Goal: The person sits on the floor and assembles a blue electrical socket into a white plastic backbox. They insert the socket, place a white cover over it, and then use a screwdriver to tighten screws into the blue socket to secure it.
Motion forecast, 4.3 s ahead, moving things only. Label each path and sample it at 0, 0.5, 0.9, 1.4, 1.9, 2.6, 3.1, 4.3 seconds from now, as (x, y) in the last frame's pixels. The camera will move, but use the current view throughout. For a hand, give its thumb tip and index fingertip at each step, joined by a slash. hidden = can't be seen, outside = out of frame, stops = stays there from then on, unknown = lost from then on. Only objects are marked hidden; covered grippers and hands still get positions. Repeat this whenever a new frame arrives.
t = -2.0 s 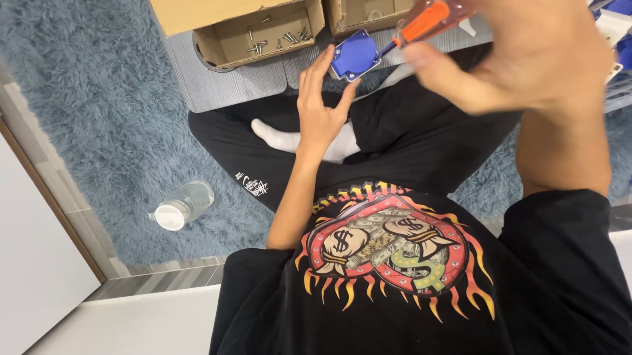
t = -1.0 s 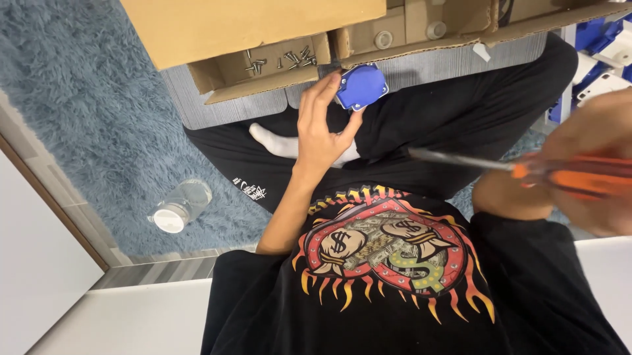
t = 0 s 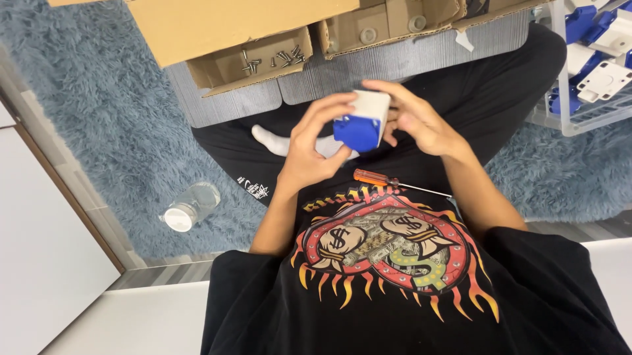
assembled blue socket with white backbox: (362, 120) (365, 117) (355, 124) (359, 122) (357, 125) (352, 113) (351, 114) (358, 117)
left hand: (354, 139)/(354, 109) (326, 125)/(340, 101) (348, 139)/(341, 97) (356, 149)/(342, 91) (356, 150)/(353, 115) (354, 136)/(337, 95) (362, 149)/(335, 89) (362, 148)/(348, 108)
right hand: (398, 117)/(370, 85) (377, 134)/(375, 81) (369, 162)/(367, 104) (367, 145)/(374, 93) (395, 138)/(377, 77) (362, 146)/(369, 93) (367, 135)/(370, 82) (381, 136)/(374, 71)

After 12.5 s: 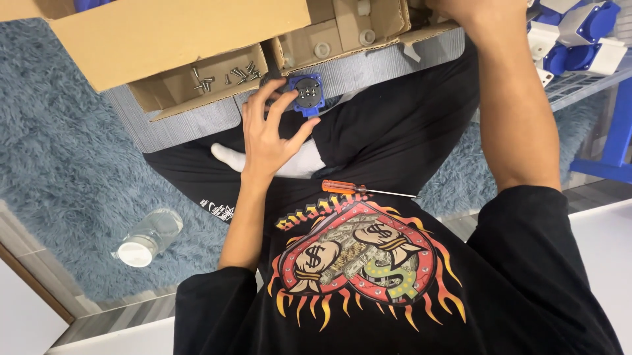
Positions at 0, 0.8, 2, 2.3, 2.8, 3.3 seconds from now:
left hand: (317, 116)/(296, 92) (313, 115)/(293, 96) (298, 118)/(301, 114) stops

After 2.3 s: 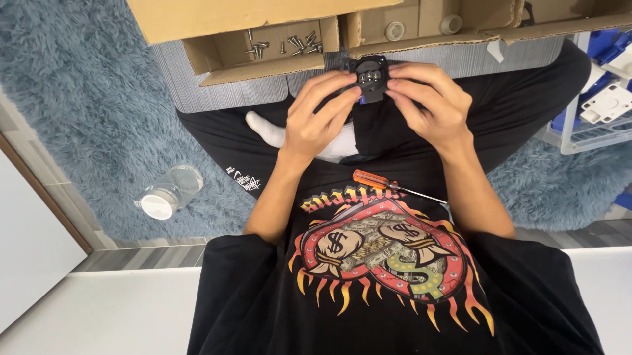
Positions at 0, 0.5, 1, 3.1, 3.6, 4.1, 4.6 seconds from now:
blue socket with flip lid: (370, 79) (369, 80) (369, 80) (375, 67) (375, 67) (369, 84) (341, 120)
black rubber gasket: (370, 78) (369, 78) (369, 78) (375, 66) (375, 66) (369, 83) (346, 120)
white plastic backbox: hidden hidden hidden hidden hidden (547, 72) (406, 105)
left hand: (354, 93)/(359, 90) (353, 93)/(360, 88) (356, 94)/(358, 90) (379, 147)/(376, 138) (387, 94)/(349, 58) (379, 97)/(353, 66) (354, 136)/(327, 109)

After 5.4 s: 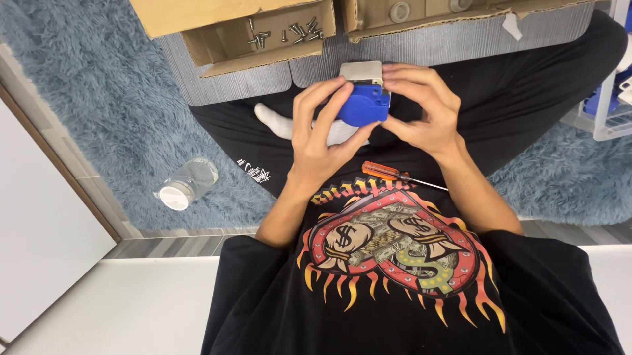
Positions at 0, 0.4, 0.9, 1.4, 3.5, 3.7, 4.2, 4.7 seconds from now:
blue socket with flip lid: (362, 105) (363, 105) (365, 104) (361, 118) (327, 112) (333, 114) (343, 123) (353, 129)
white plastic backbox: (362, 75) (364, 75) (364, 76) (359, 91) (350, 91) (354, 92) (356, 98) (358, 103)
small white round plug: hidden hidden hidden hidden hidden (452, 65) (399, 102) (389, 106)
left hand: (378, 116)/(348, 87) (378, 117)/(352, 87) (383, 130)/(353, 83) (375, 134)/(354, 73) (339, 117)/(337, 75) (346, 124)/(339, 77) (361, 137)/(342, 84) (376, 148)/(347, 87)
right hand: (370, 110)/(387, 84) (371, 111)/(387, 85) (374, 113)/(408, 68) (370, 133)/(388, 93) unknown

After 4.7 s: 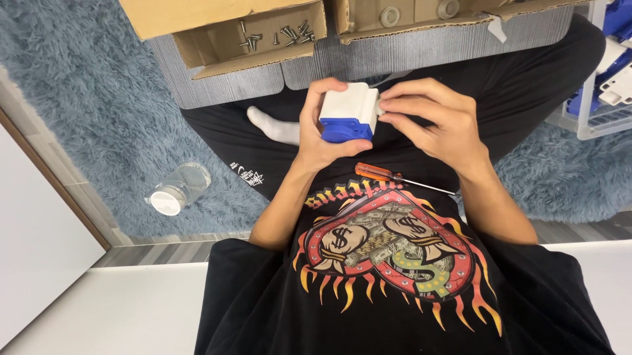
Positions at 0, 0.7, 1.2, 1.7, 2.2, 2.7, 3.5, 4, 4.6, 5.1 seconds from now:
orange-handled screwdriver: (393, 177) (393, 177) (393, 177) (393, 177) (377, 173) (370, 176) (503, 112) (334, 45) (462, 75) (481, 99)
blue socket with flip lid: (346, 130) (366, 141) (357, 141) (367, 155) (352, 114) (352, 87) (344, 74) (332, 83) stops
white plastic backbox: (351, 105) (364, 112) (365, 116) (365, 127) (355, 93) (347, 80) (338, 71) (326, 80) stops
small white round plug: (380, 106) (391, 102) (388, 119) (388, 110) (380, 90) hidden hidden hidden hidden hidden
small metal screw: hidden hidden hidden hidden hidden hidden hidden hidden (270, 64) (296, 108)
left hand: (368, 148)/(339, 88) (393, 153)/(360, 96) (376, 158)/(356, 102) (392, 162)/(363, 106) (377, 127)/(350, 76) (374, 97)/(348, 55) (364, 87)/(327, 47) (347, 113)/(310, 81) (274, 115)/(256, 94) (299, 109)/(297, 99)
right hand: (381, 110)/(382, 107) (392, 104)/(392, 103) (381, 140)/(388, 113) (393, 119)/(386, 123) (364, 171)/(374, 156) (364, 185)/(368, 170) (612, 151)/(532, 91) (382, 62)/(389, 29) (562, 92)/(567, 44) (618, 122)/(519, 99)

